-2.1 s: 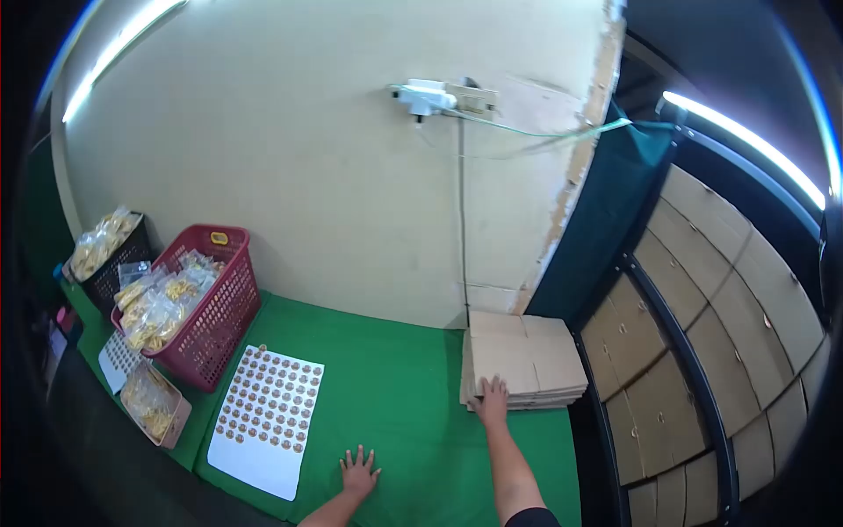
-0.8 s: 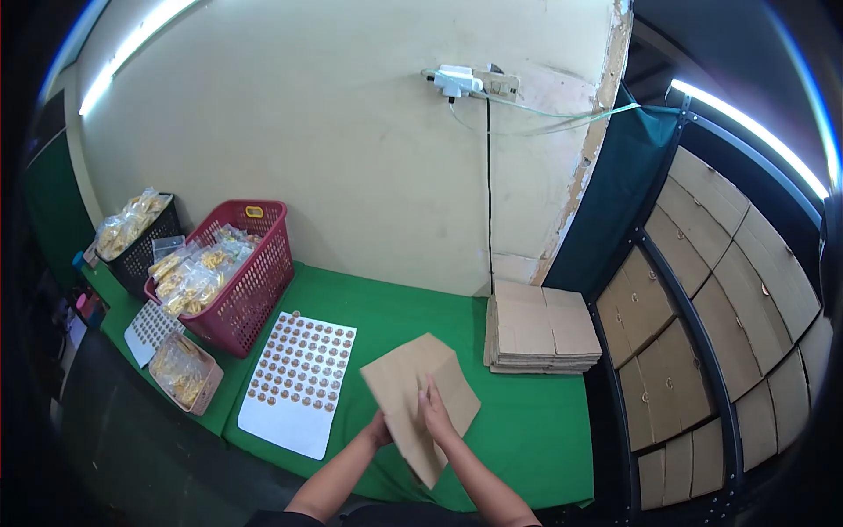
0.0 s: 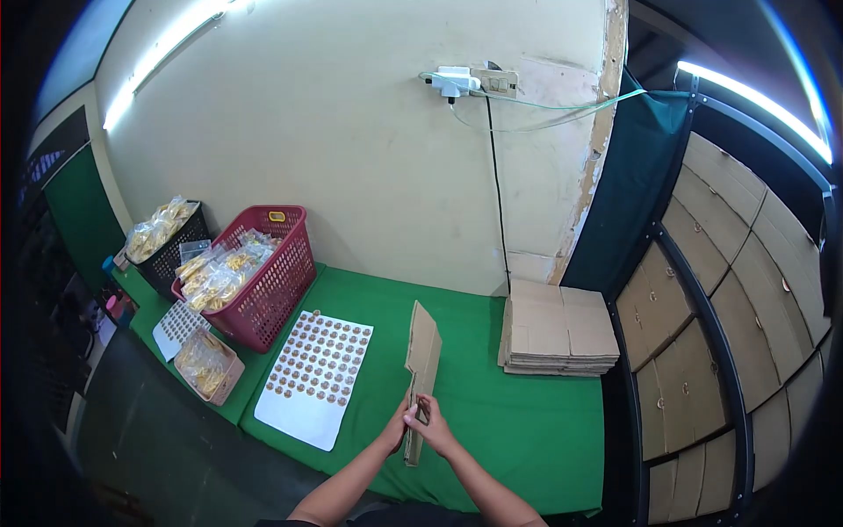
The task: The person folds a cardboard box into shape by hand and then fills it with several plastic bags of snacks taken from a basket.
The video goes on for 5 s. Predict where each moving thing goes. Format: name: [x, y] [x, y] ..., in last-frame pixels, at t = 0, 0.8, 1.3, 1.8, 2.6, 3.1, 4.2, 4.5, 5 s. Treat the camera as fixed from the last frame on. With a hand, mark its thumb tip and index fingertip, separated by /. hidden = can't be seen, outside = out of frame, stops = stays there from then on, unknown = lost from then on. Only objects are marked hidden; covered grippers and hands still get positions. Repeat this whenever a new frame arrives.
brown cardboard box: [421, 375] [413, 385] [372, 392] [340, 381] [370, 397] [362, 403] [361, 410] [361, 411] [373, 411]
left hand: [414, 407]/[415, 392] [344, 402]/[343, 383] [323, 389]/[309, 358] [319, 378]/[324, 346] [365, 396]/[366, 372] [323, 452]/[332, 427] [341, 413]/[346, 399] [341, 408]/[347, 396] [354, 413]/[358, 388]
right hand: [407, 416]/[421, 395] [470, 417]/[493, 390] [418, 417]/[439, 420] [358, 428]/[357, 388] [411, 436]/[414, 411] [414, 431]/[419, 408] [365, 438]/[381, 420] [372, 436]/[387, 426] [407, 402]/[432, 390]

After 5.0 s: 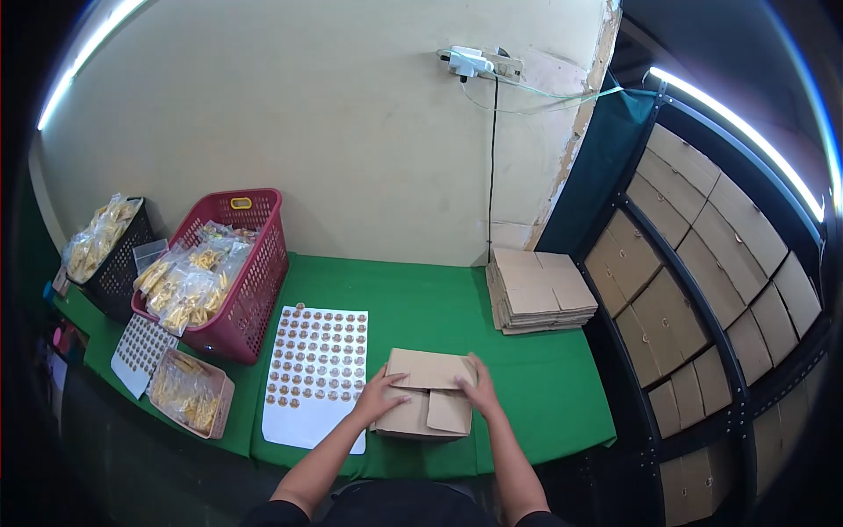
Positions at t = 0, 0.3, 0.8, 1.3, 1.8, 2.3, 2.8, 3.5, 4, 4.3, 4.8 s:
brown cardboard box: [427, 394] [441, 392] [440, 389] [443, 378] [445, 392] [438, 402] [449, 382] [470, 386] [467, 386] [464, 385] [461, 383]
left hand: [409, 402]/[405, 375] [432, 374]/[443, 355] [414, 376]/[389, 351] [424, 392]/[396, 362] [437, 373]/[446, 348] [382, 375]/[357, 363] [419, 396]/[395, 385] [466, 373]/[464, 336] [425, 363]/[421, 328] [414, 365]/[414, 331] [411, 356]/[418, 330]
right hand: [460, 375]/[477, 357] [468, 405]/[500, 386] [467, 413]/[485, 380] [462, 389]/[485, 348] [469, 418]/[488, 424] [476, 416]/[493, 397] [475, 393]/[486, 355] [468, 401]/[464, 387] [452, 405]/[464, 390] stops

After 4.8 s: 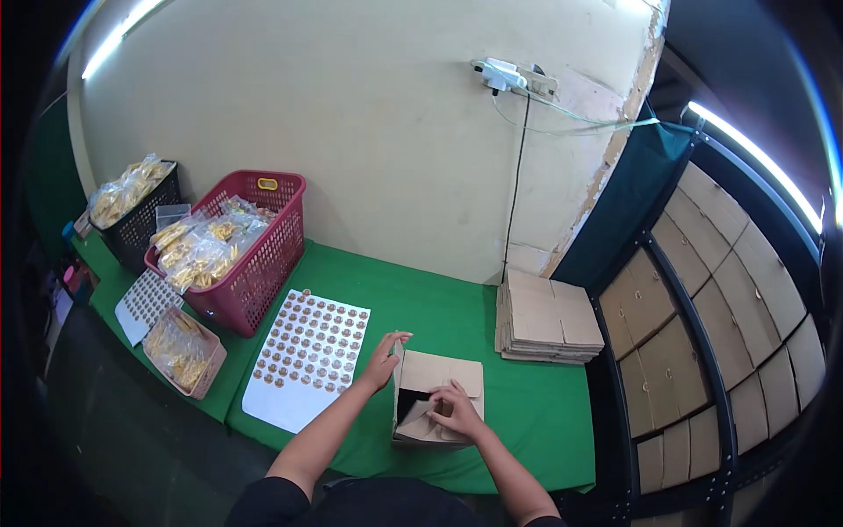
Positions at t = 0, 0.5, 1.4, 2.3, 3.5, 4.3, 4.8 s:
left hand: [395, 359]/[407, 335] [424, 353]/[427, 336] [449, 359]/[445, 352] [449, 357]/[444, 352] [430, 423]/[407, 416] [435, 431]/[432, 401] [441, 439]/[439, 405]
right hand: [427, 417]/[438, 407] [429, 425]/[442, 416] [436, 425]/[450, 416] [431, 414]/[444, 406] [436, 421]/[442, 407] [438, 422]/[447, 410] [448, 423]/[451, 414]

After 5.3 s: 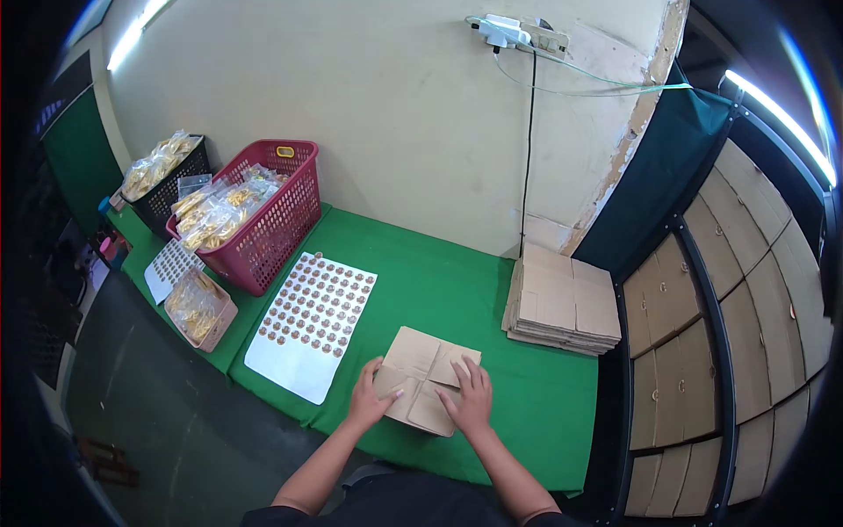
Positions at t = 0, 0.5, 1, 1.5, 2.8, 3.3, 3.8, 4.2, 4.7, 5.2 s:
brown cardboard box: [427, 381] [426, 374] [423, 327] [423, 376] [420, 373] [421, 367] [413, 355] [414, 364] stops
clear bag of yellow snacks: hidden hidden hidden hidden [206, 239] [206, 239] [206, 239] [207, 239] [231, 229] [377, 333]
left hand: [401, 390]/[379, 360] [401, 377]/[388, 351] [357, 365]/[365, 340] [372, 379]/[381, 375] [370, 402]/[374, 363] [377, 397]/[369, 353] [261, 320]/[275, 311] [179, 229]/[178, 221] [192, 237]/[193, 216] [352, 339]/[358, 333]
right hand: [441, 392]/[452, 373] [459, 377]/[487, 355] [494, 373]/[489, 353] [475, 392]/[464, 389] [428, 354]/[443, 334] [435, 348]/[445, 331] [370, 297]/[378, 290] [196, 224]/[209, 214] [204, 234]/[233, 211] [357, 340]/[368, 332]

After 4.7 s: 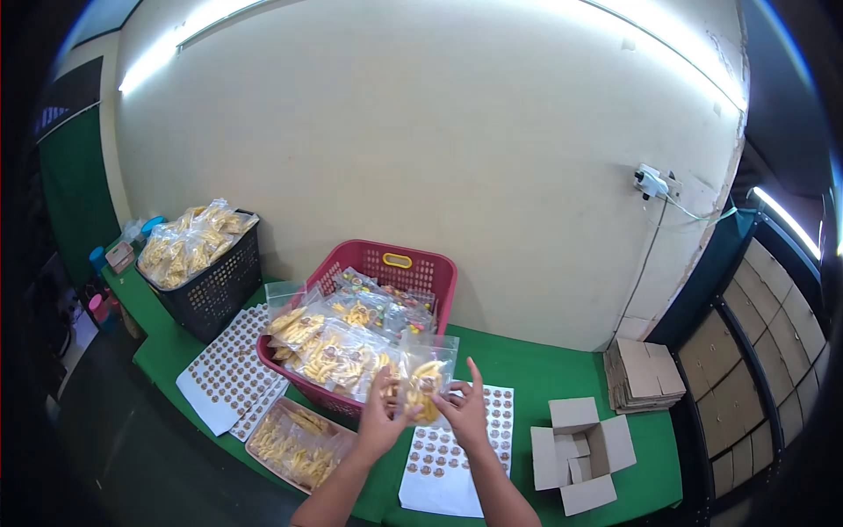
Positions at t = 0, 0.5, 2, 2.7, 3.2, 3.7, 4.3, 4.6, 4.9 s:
clear bag of yellow snacks: [425, 378] [561, 440] [571, 454] [578, 454] [564, 457] [572, 451] [564, 454] [542, 452] [568, 458]
left hand: [419, 408]/[390, 373] [576, 451]/[570, 445] [588, 430]/[589, 432] [597, 432]/[592, 431] [592, 433]/[592, 436] [590, 437]/[582, 434] [586, 445]/[585, 443] [563, 442]/[563, 444] [584, 454]/[573, 451]
right hand: [434, 400]/[469, 365] [576, 450]/[577, 441] [605, 432]/[599, 436] [605, 435]/[602, 435] [600, 436]/[594, 438] [595, 447]/[595, 439] [591, 455]/[592, 442] [598, 458]/[594, 453] [615, 453]/[612, 447]

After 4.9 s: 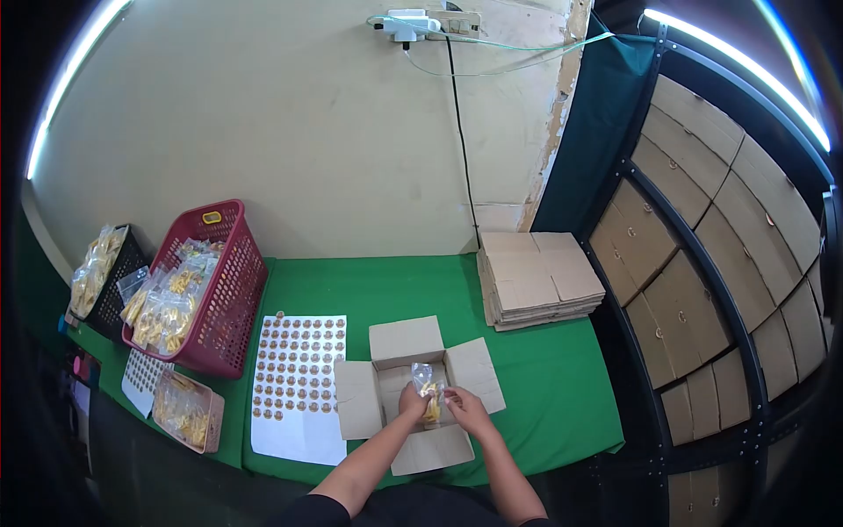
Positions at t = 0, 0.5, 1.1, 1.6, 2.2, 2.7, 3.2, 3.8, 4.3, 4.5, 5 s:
clear bag of yellow snacks: hidden hidden hidden hidden [129, 334] [137, 325] [141, 323] [377, 397] [423, 413] [425, 414] [416, 414]
left hand: [432, 392]/[420, 388] [419, 390]/[412, 384] [425, 398]/[417, 393] [406, 384]/[397, 367] [169, 312]/[169, 300] [141, 326]/[134, 317] [143, 314]/[143, 307] [372, 395]/[374, 395] [416, 405]/[413, 398] [419, 400]/[416, 394] [404, 382]/[409, 386]
right hand: [448, 400]/[446, 390] [430, 417]/[433, 402] [429, 414]/[436, 397] [434, 383]/[436, 375] [199, 324]/[203, 315] [146, 326]/[153, 312] [147, 320]/[156, 290] [380, 396]/[388, 387] [424, 404]/[428, 394] [427, 392]/[429, 388] [428, 385]/[424, 387]

